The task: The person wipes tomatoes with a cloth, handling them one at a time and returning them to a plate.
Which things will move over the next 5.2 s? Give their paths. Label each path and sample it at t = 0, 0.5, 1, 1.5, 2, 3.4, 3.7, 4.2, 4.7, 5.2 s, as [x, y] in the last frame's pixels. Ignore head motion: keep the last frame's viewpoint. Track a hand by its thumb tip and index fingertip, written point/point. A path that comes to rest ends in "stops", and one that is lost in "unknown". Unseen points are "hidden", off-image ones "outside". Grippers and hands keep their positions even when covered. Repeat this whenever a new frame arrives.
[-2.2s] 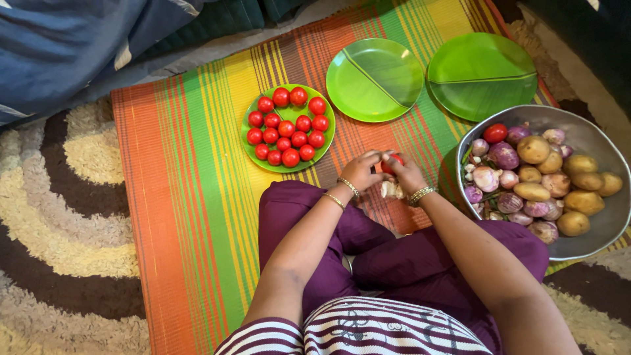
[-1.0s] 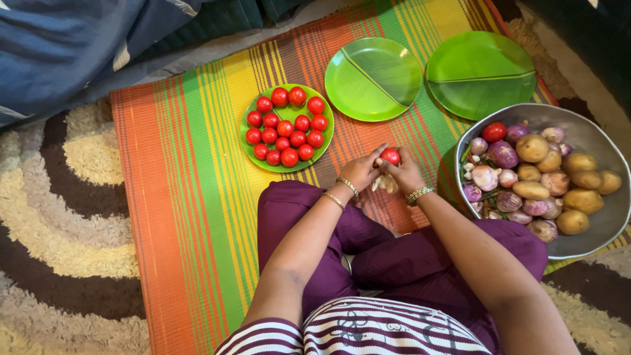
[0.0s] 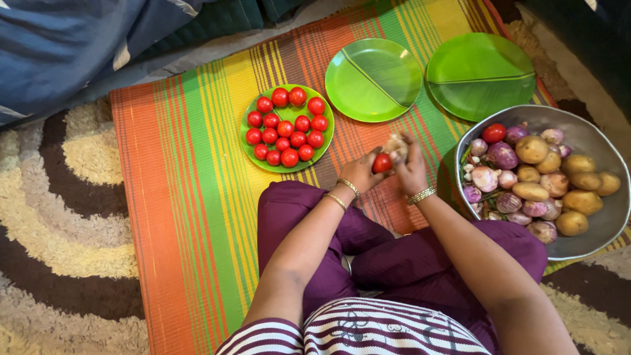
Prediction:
round red tomato: [382, 163] [383, 165] [384, 168] [347, 137] [283, 116] [291, 124] [293, 124] [297, 124] [300, 124] [302, 123]
small white cloth: [395, 146] [370, 157] [390, 154] [382, 188] stops
left hand: [392, 174]/[380, 150] [376, 166]/[369, 157] [394, 180]/[382, 158] [362, 137]/[345, 126] [295, 116]/[275, 106] [285, 117]/[281, 115] [303, 120]/[292, 114] [309, 123]/[292, 114] [309, 127]/[290, 113] [304, 118]/[290, 108]
right hand: [394, 152]/[404, 133] [374, 167]/[376, 152] [399, 150]/[393, 150] [381, 183]/[389, 181] [379, 191]/[386, 182] stops

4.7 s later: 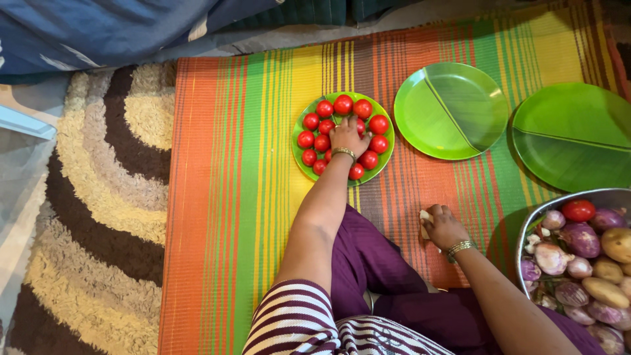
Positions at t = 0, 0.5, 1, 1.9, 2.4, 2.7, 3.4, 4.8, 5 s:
small white cloth: [425, 219] [424, 218] [426, 217] [426, 217] [426, 217] [426, 217] [429, 219] [582, 187] [583, 186]
left hand: [367, 133]/[352, 114] [366, 122]/[353, 108] [331, 122]/[332, 114] [333, 125]/[334, 120] [333, 127]/[323, 118] [333, 126]/[324, 116] [413, 178]/[424, 159] [392, 167]/[383, 136] [394, 169]/[384, 136]
right hand: [421, 219]/[432, 212] [422, 218]/[432, 211] [423, 217]/[432, 210] [423, 217]/[433, 210] [423, 217]/[434, 210] [424, 217]/[433, 210] [427, 220]/[432, 211] [569, 199]/[603, 190] [571, 199]/[594, 193]

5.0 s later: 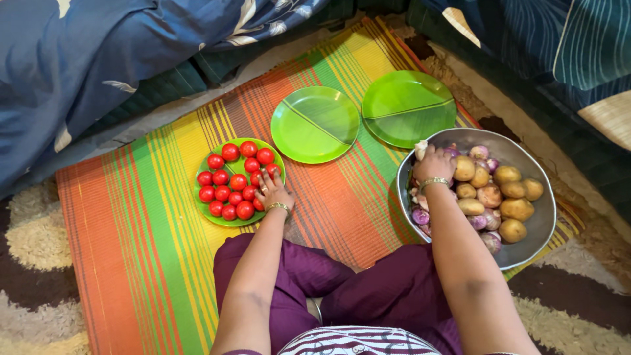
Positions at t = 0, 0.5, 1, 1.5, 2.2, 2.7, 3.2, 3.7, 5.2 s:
small white cloth: [421, 149] [420, 150] [426, 147] [380, 155] [362, 185] [349, 190] [356, 188] [353, 189] [342, 193]
oval red tomato: hidden hidden hidden hidden [344, 191] [337, 190] [339, 193] [340, 188] [331, 198]
left hand: [294, 192]/[273, 169] [292, 194]/[273, 170] [292, 196]/[273, 171] [331, 188]/[335, 181] [347, 195]/[343, 195] [334, 192]/[331, 183] [335, 195]/[334, 185] [337, 187]/[334, 189] [321, 184]/[336, 207]
right hand: [419, 161]/[429, 151] [412, 165]/[430, 151] [414, 163]/[438, 148] [366, 163]/[377, 153] [352, 180]/[354, 183] [340, 191]/[339, 181] [347, 183]/[346, 185] [343, 188]/[346, 180] [331, 192]/[335, 204]

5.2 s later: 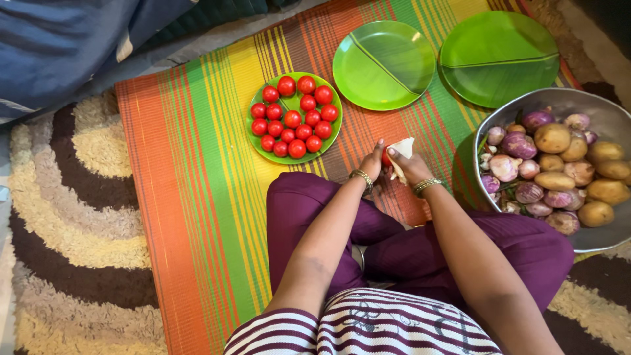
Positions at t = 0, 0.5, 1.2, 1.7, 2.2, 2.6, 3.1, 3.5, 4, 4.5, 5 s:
small white cloth: [401, 152] [409, 150] [400, 153] [414, 150] [401, 153] [394, 158] [384, 165] [391, 160] [388, 164] [388, 163] [418, 153]
oval red tomato: [386, 156] [389, 156] [384, 155] [396, 152] [381, 156] [381, 167] [373, 159] [372, 160] [370, 160] [386, 155] [404, 149]
left hand: [379, 140]/[389, 166] [375, 139]/[386, 156] [376, 137]/[383, 159] [391, 146]/[392, 150] [369, 135]/[386, 145] [383, 150]/[391, 151] [360, 133]/[372, 139] [356, 132]/[373, 131] [348, 133]/[366, 133] [369, 135]/[388, 140] [407, 160]/[400, 137]
right hand: [391, 149]/[390, 163] [402, 142]/[399, 158] [390, 150]/[388, 160] [408, 141]/[402, 154] [389, 151]/[387, 160] [385, 153]/[392, 175] [374, 164]/[379, 179] [384, 151]/[386, 173] [381, 156]/[383, 178] [378, 156]/[379, 175] [417, 138]/[410, 140]

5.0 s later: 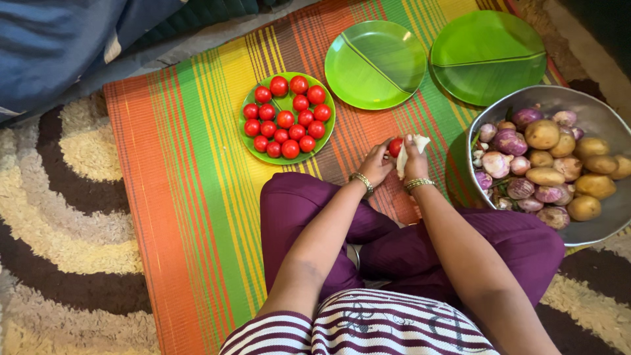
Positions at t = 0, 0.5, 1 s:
small white cloth: [410, 151] [412, 146] [395, 156]
oval red tomato: [396, 148] [393, 146] [380, 159]
left hand: [400, 159]/[392, 136] [399, 158]/[390, 149] [370, 145]/[385, 154]
right hand: [409, 136]/[402, 138] [406, 138]/[406, 138] [381, 158]/[377, 150]

